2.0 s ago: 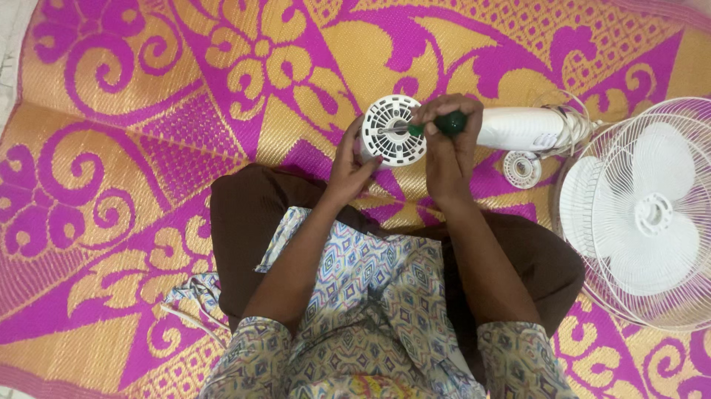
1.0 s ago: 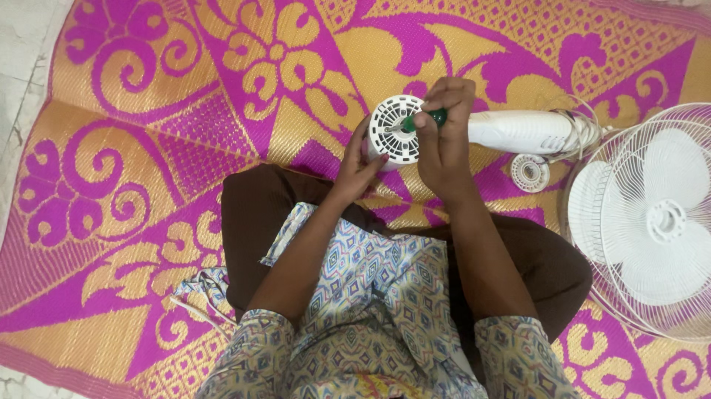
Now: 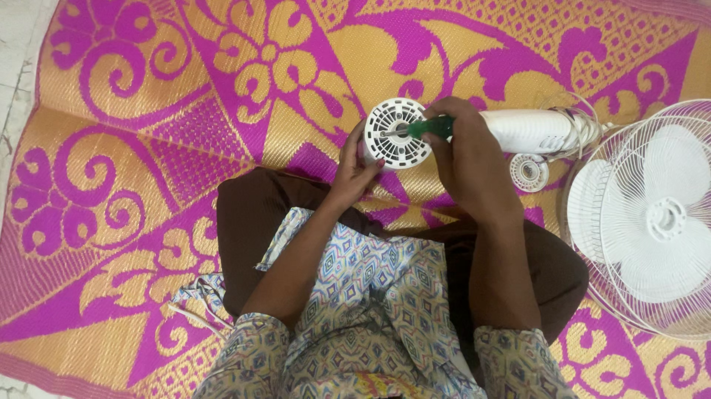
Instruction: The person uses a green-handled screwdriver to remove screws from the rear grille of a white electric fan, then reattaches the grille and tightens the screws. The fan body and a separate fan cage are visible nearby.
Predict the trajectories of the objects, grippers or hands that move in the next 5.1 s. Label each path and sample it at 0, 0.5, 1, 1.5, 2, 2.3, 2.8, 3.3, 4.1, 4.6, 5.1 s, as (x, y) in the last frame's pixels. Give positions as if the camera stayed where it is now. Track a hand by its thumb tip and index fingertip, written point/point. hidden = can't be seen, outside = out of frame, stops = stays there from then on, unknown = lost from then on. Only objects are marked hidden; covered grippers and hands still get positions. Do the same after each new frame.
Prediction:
green-handled screwdriver: (420, 129) (419, 140) (420, 144) (415, 129) (420, 129) (418, 133) (418, 132) (413, 135) stops
right hand: (427, 135)/(434, 109) (426, 139)/(435, 133) (435, 149)/(427, 152) (420, 129)/(436, 108) (424, 131)/(441, 108) (420, 134)/(438, 111) (418, 136)/(436, 114) (414, 141)/(417, 116) (414, 139)/(425, 102) stops

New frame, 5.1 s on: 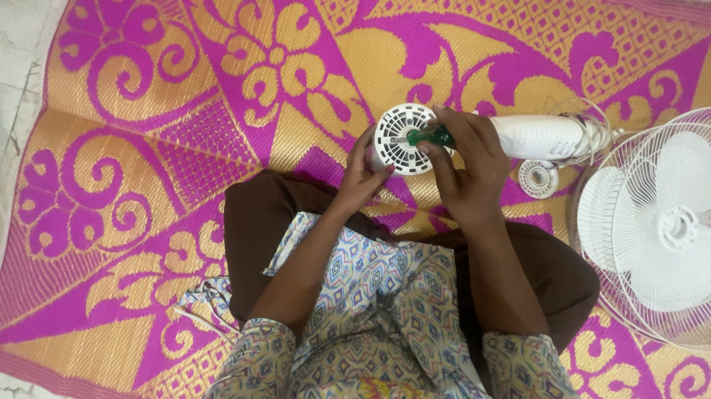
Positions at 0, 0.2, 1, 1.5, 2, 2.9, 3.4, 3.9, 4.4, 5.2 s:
green-handled screwdriver: (422, 136) (423, 136) (422, 142) (429, 138) (434, 129) (428, 138) (421, 141) (426, 131) (405, 164) (431, 135)
right hand: (424, 141)/(437, 108) (424, 141)/(437, 109) (432, 152)/(427, 128) (434, 132)/(450, 120) (492, 109)/(466, 111) (445, 135)/(445, 123) (437, 151)/(413, 134) (464, 125)/(436, 108) (423, 157)/(391, 163) (484, 129)/(465, 119)

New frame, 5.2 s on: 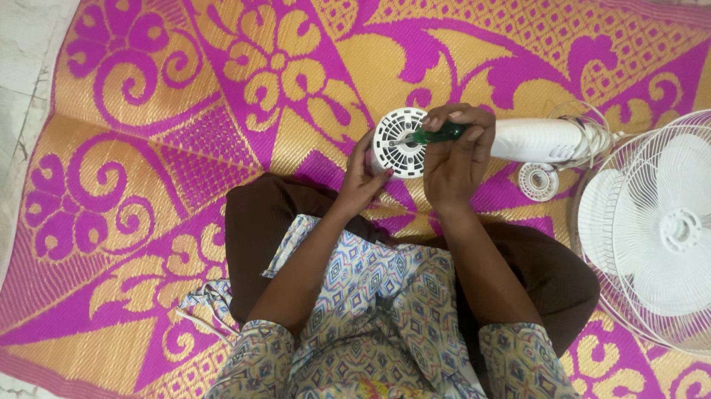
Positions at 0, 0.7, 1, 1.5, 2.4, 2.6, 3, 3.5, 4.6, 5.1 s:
right hand: (477, 130)/(457, 121) (454, 140)/(427, 135) (462, 139)/(436, 134) (451, 147)/(434, 134) (430, 130)/(434, 113) (430, 144)/(407, 130) (461, 129)/(430, 126) (438, 135)/(434, 116) (456, 132)/(423, 128) (449, 136)/(435, 131)

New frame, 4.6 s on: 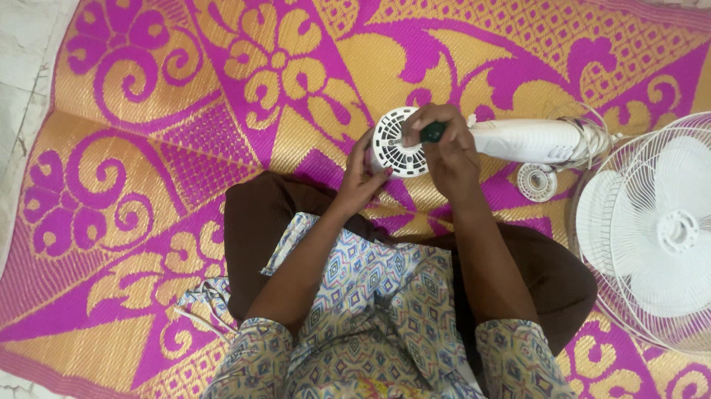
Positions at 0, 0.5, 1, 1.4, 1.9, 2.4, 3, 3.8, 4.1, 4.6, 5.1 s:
right hand: (453, 130)/(420, 127) (446, 135)/(432, 129) (453, 137)/(440, 128) (450, 135)/(438, 127) (462, 144)/(441, 159) (453, 122)/(433, 102) (466, 115)/(447, 110) (409, 135)/(426, 120) (427, 141)/(419, 127) (461, 109)/(438, 94) (463, 106)/(428, 123)

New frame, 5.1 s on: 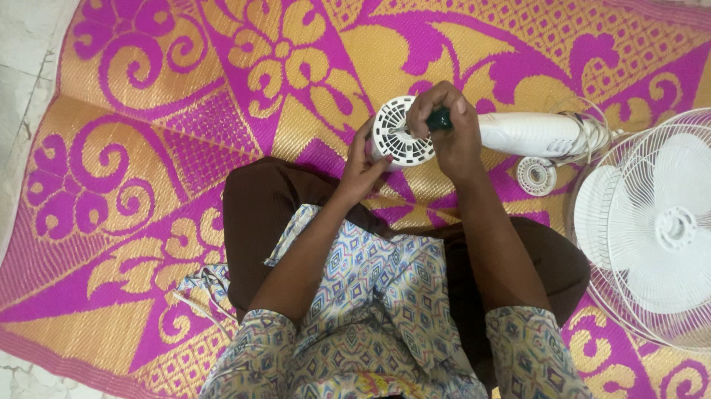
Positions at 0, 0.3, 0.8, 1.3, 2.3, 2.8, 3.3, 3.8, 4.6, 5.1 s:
green-handled screwdriver: (425, 123) (419, 120) (420, 120) (416, 121) (416, 118) (415, 117) (421, 116) (420, 114) (420, 116) (416, 112)
right hand: (463, 96)/(427, 113) (467, 93)/(439, 103) (441, 103)/(435, 96) (426, 123)/(425, 97) (420, 118)/(421, 98) (422, 119)/(418, 106) (432, 112)/(445, 99) (438, 113)/(439, 94) (415, 122)/(435, 102) (423, 120)/(433, 94)

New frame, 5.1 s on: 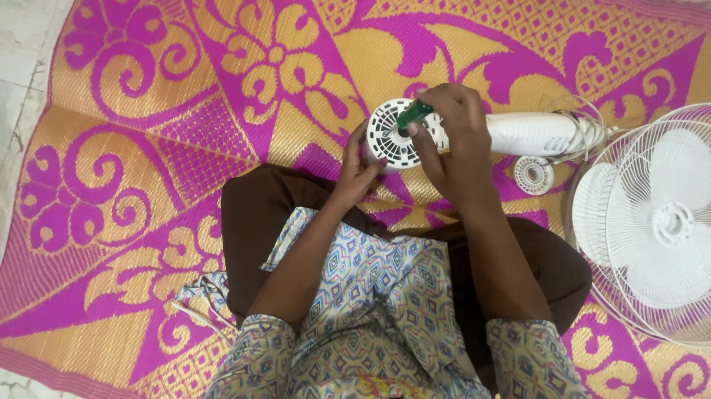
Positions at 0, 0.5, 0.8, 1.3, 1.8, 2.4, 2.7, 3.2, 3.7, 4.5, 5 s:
right hand: (416, 125)/(425, 98) (414, 122)/(430, 111) (423, 123)/(425, 102) (422, 121)/(431, 113) (431, 115)/(442, 97) (423, 117)/(442, 92) (430, 119)/(431, 94) (419, 131)/(435, 104) (427, 118)/(440, 111) (434, 120)/(445, 97) (431, 121)/(439, 100)

